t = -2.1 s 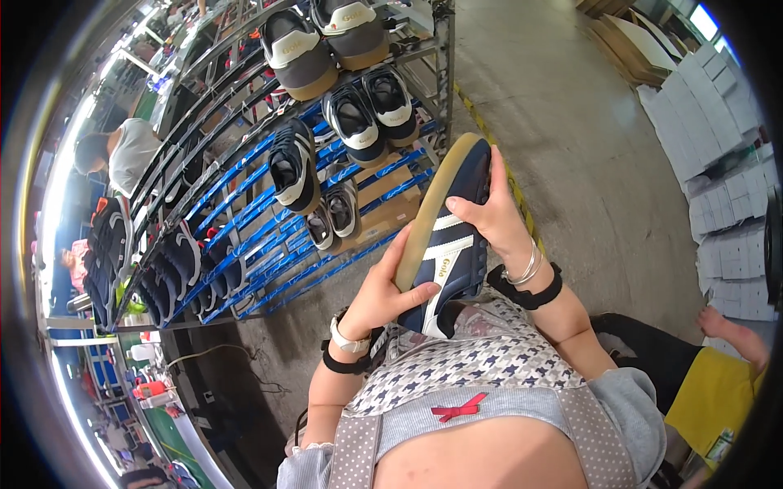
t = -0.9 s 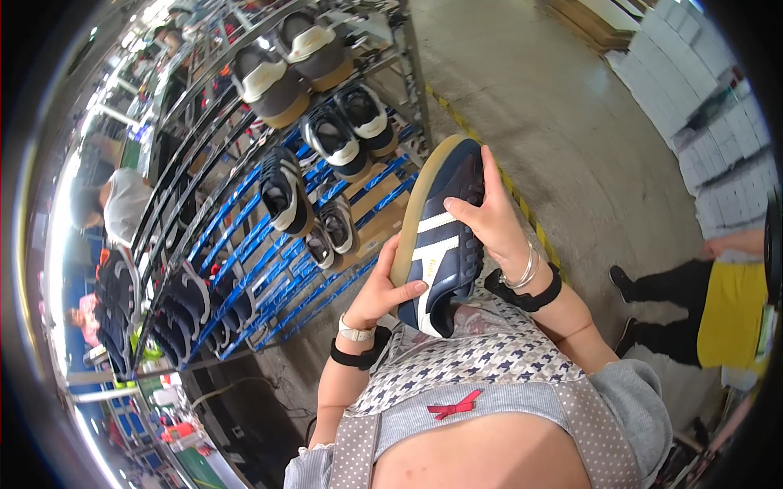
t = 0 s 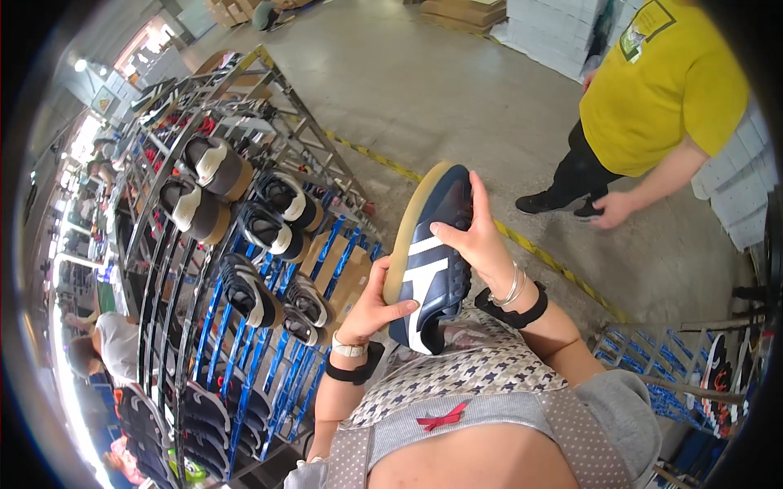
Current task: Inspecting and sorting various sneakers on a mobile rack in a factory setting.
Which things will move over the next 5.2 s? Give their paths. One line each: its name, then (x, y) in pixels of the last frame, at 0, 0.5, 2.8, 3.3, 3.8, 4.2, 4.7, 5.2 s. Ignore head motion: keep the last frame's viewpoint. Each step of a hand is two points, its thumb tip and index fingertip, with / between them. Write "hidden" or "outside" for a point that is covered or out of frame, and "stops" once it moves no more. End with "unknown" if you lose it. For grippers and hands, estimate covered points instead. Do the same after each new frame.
navy sneaker with white stripes and gum sole: (429, 254) (405, 270) (447, 210) stops
left hand: (416, 307)/(402, 260) (408, 320)/(379, 272) (394, 330)/(390, 311) (388, 376)/(387, 374) (403, 308)/(385, 276) (377, 332)/(377, 316) (359, 373)/(359, 369) (292, 340)/(280, 335)
right hand: (434, 229)/(468, 175) (402, 238)/(419, 182) (456, 257)/(453, 257) (472, 289)/(480, 294) (474, 283)/(471, 278) (474, 281)/(480, 282) (464, 272)/(449, 258) (424, 287)/(427, 287)

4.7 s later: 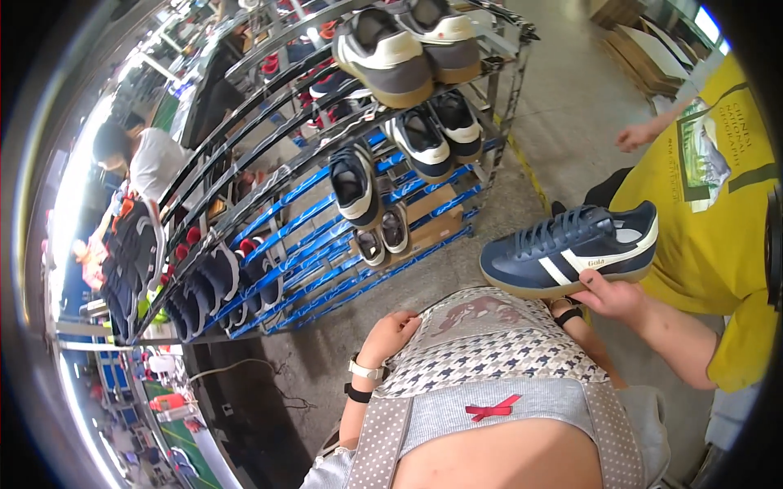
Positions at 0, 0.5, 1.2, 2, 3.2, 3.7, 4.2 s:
navy sneaker with white stripes and gum sole: (570, 251) (570, 251) (407, 141) (398, 181) (326, 205) stops
left hand: (418, 325)/(415, 319) (386, 256)/(374, 243) (379, 204)/(400, 195) (402, 191)/(397, 185) (300, 230)/(305, 233) (396, 262)/(388, 246) (414, 269)/(399, 261)
right hand: (571, 293)/(567, 273) (500, 276)/(500, 278) (528, 309)/(528, 311) (527, 291)/(527, 292) (529, 286)/(529, 288) (505, 270)/(506, 270) (546, 313)/(547, 311)

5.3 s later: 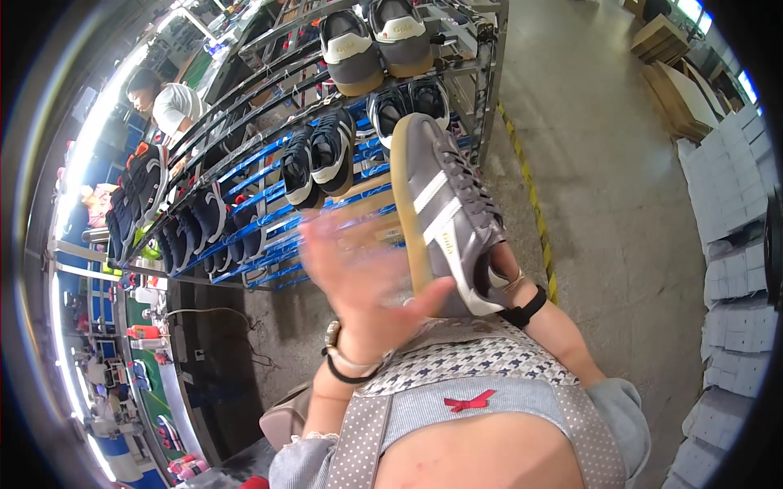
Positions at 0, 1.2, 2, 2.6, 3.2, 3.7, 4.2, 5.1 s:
pair of shiny purple-grey sneakers: (448, 218) (401, 241) (447, 231) (419, 214) (474, 221) (563, 225) (624, 217) (500, 284)
left hand: (450, 288)/(430, 243) (378, 291)/(396, 232) (386, 285)/(407, 239) (384, 274)/(415, 238) (412, 274)/(402, 212) (430, 266)/(419, 209) (461, 252)/(448, 207) (450, 260)/(452, 256)
right hand: (470, 252)/(460, 224) (492, 281)/(499, 223) (472, 292)/(492, 242) (477, 285)/(478, 244) (476, 279)/(512, 218) (506, 267)/(540, 207) (520, 249)/(558, 204) (478, 249)/(467, 263)

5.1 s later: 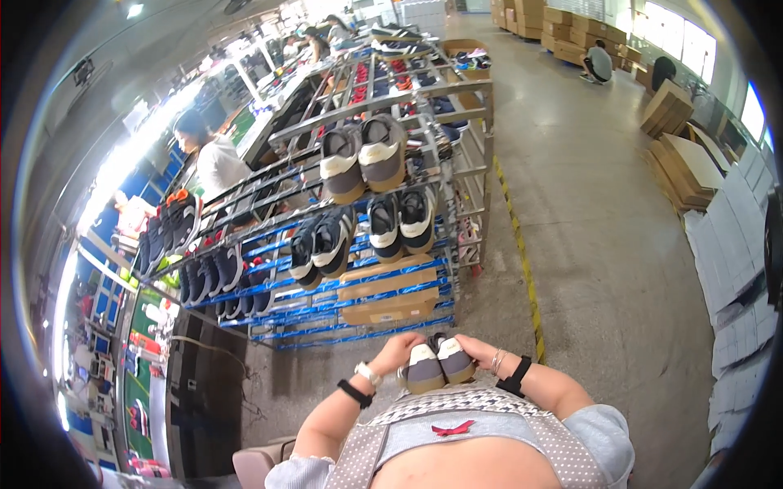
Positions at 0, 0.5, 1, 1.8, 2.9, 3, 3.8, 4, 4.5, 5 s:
pair of shiny purple-grey sneakers: (438, 363) (402, 362) (259, 320) (276, 253) (293, 249) (293, 248) (292, 249) (293, 250) (291, 248) (298, 247)
pair of grey sneakers with white heel tabs: (363, 156) (363, 156) (363, 156) (363, 156) (363, 156) (363, 156) (370, 156) (364, 158) (350, 195) (373, 249)
left hand: (421, 342)/(425, 339) (401, 361)/(398, 364) (273, 333)/(266, 330) (290, 290)/(281, 285) (303, 287)/(297, 272) (303, 287)/(297, 272) (303, 285)/(297, 273) (302, 286)/(299, 274) (301, 283)/(296, 270) (308, 268)/(294, 260)
right hand: (452, 337)/(442, 348) (422, 335)/(418, 341) (419, 261)/(416, 257) (331, 270)/(341, 252) (367, 158)/(356, 141) (361, 154)/(357, 138) (381, 149)/(396, 145) (377, 169)/(366, 147) (377, 227)/(371, 218) (395, 297)/(388, 291)

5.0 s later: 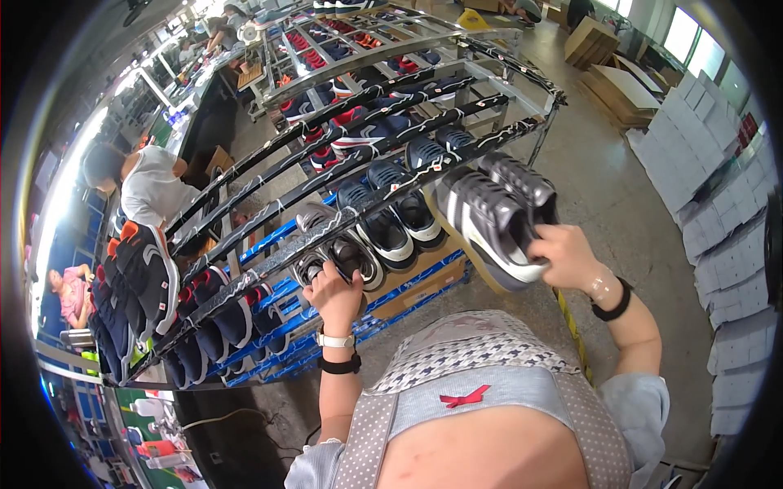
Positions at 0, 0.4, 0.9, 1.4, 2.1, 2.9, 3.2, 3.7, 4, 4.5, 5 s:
pair of grey sneakers with white heel tabs: (495, 218) (434, 182) stops
left hand: (358, 274)/(335, 271) (358, 276)/(335, 272) (360, 275)/(336, 269) (249, 257)/(238, 252) (253, 256)/(259, 268) (247, 260)/(251, 266) (247, 259)/(254, 269) (250, 259)/(258, 271) stops
right hand: (544, 263)/(537, 260) (465, 210)/(459, 205) (473, 188)/(470, 186) (469, 152)/(479, 141) (478, 140)/(482, 142) (476, 137)/(479, 141) (476, 135)/(478, 141) (481, 136)/(482, 140) stops

